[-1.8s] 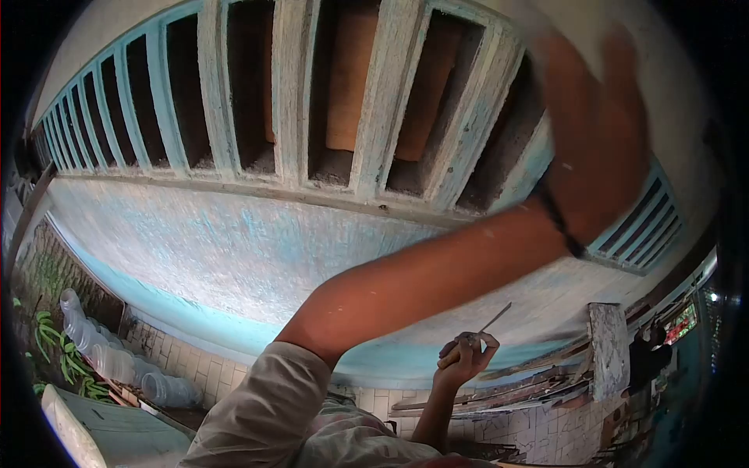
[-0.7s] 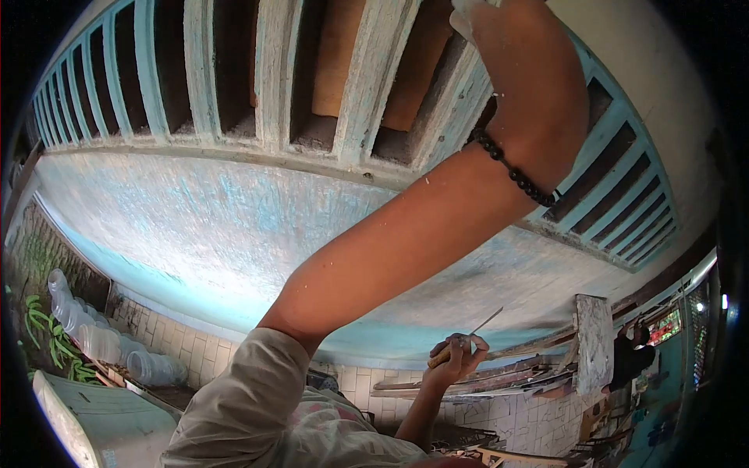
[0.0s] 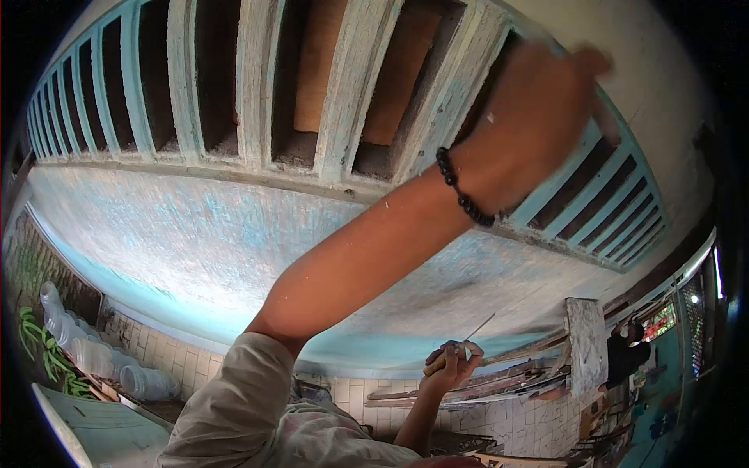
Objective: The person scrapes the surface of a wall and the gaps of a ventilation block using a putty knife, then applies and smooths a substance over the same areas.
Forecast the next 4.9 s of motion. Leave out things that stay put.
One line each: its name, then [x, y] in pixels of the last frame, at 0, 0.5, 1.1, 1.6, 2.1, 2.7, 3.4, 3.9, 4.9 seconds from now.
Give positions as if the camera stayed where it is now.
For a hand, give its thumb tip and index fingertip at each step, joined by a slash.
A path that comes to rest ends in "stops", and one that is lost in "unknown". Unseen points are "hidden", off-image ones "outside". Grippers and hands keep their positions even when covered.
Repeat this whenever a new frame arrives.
putty knife with wooden handle: [465, 340] [564, 264] [524, 68] [512, 57] [508, 52] [495, 39] outside outside outside
left hand: [595, 113]/[592, 99] [501, 196]/[474, 187] [380, 100]/[361, 22] [364, 104]/[348, 21] [366, 103]/[346, 18] [357, 104]/[348, 20] [357, 102]/[346, 20] [358, 106]/[347, 24] [364, 105]/[360, 75]
right hand: [451, 346]/[464, 346] [549, 279]/[570, 263] [538, 95]/[535, 58] [524, 83]/[523, 49] [519, 77]/[518, 44] [518, 67]/[510, 31] [555, 26]/outside [561, 8]/outside outside

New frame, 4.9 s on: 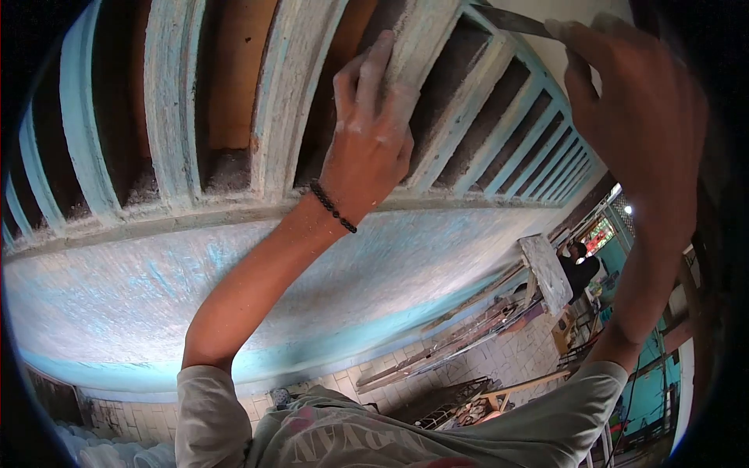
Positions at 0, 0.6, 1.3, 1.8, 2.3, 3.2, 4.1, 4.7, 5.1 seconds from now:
putty knife with wooden handle: [536, 28] [539, 35] [541, 31] [531, 30] [522, 52] [530, 68] [544, 117] [496, 85] [497, 78]
right hand: [586, 52]/[566, 25] [586, 75]/[572, 50] [591, 69]/[580, 50] [586, 71]/[573, 47] [575, 88]/[563, 70] [562, 104]/[555, 90] [513, 143]/[517, 124] [488, 125]/[497, 83] [491, 123]/[494, 86]

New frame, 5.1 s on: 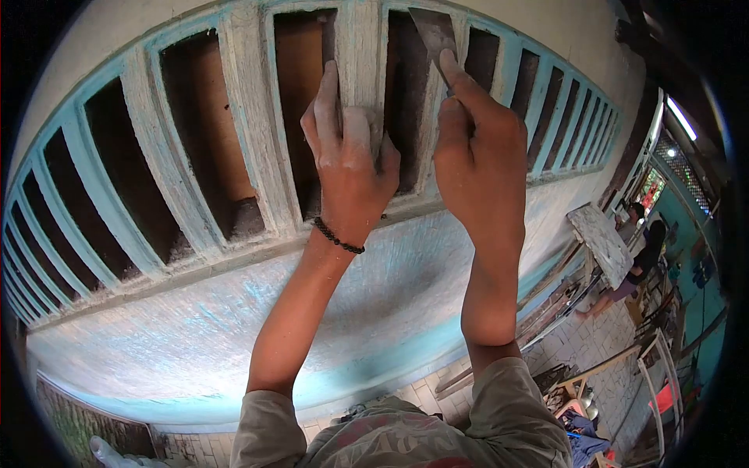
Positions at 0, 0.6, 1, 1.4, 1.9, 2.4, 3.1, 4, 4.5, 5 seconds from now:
putty knife with wooden handle: [442, 61] [424, 62] [426, 65] [416, 62] [422, 61] [436, 60] [472, 75] [525, 81] [526, 89] [532, 104]
left hand: [375, 141]/[371, 118] [374, 139]/[372, 118] [373, 140]/[372, 117] [380, 136]/[368, 111] [372, 142]/[374, 118] [374, 141]/[372, 119] [380, 139]/[367, 103] [379, 140]/[373, 108] [379, 136]/[369, 114] [385, 135]/[365, 121]
right hand: [451, 110]/[445, 69] [436, 115]/[429, 69] [438, 116]/[430, 67] [438, 109]/[424, 56] [440, 108]/[427, 54] [448, 107]/[435, 64] [482, 118]/[477, 77] [531, 106]/[532, 78] [533, 119]/[534, 88] [538, 133]/[539, 104]

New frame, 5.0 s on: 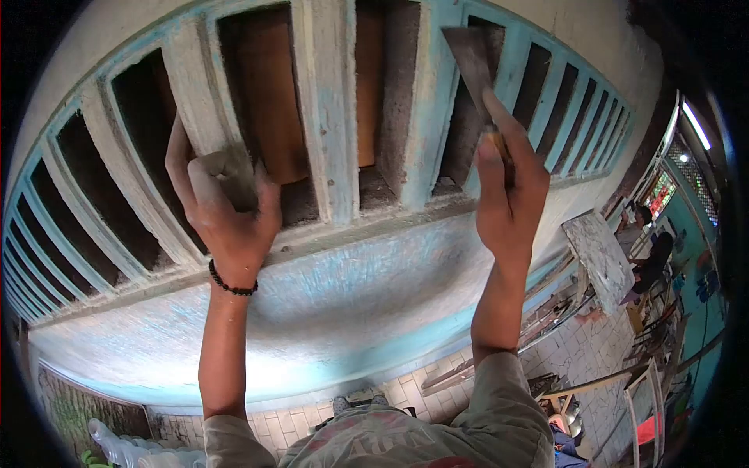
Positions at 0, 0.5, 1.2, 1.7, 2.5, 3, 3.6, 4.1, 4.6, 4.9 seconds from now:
putty knife with wooden handle: [481, 96] [488, 152] [453, 242] [437, 162] [452, 108] [454, 112] [458, 93] [450, 93] [443, 169] [450, 145]
small gray piece of sandpaper: [239, 180] [237, 182] [400, 291] hidden hidden hidden hidden hidden hidden hidden
left hand: [260, 166]/[226, 157] [261, 165]/[227, 154] [422, 286]/[415, 284] [513, 246]/[473, 223] [530, 194]/[496, 173] [531, 196]/[495, 171] [539, 179]/[501, 157] [538, 181]/[499, 157] [499, 244]/[480, 220] [515, 232]/[491, 205]
right hand: [489, 140]/[494, 97] [482, 199]/[490, 159] [452, 281]/[460, 254] [448, 256]/[449, 248] [465, 217]/[462, 210] [470, 214]/[463, 208] [477, 199]/[472, 191] [470, 202]/[465, 189] [446, 258]/[444, 248] [449, 245]/[448, 231]

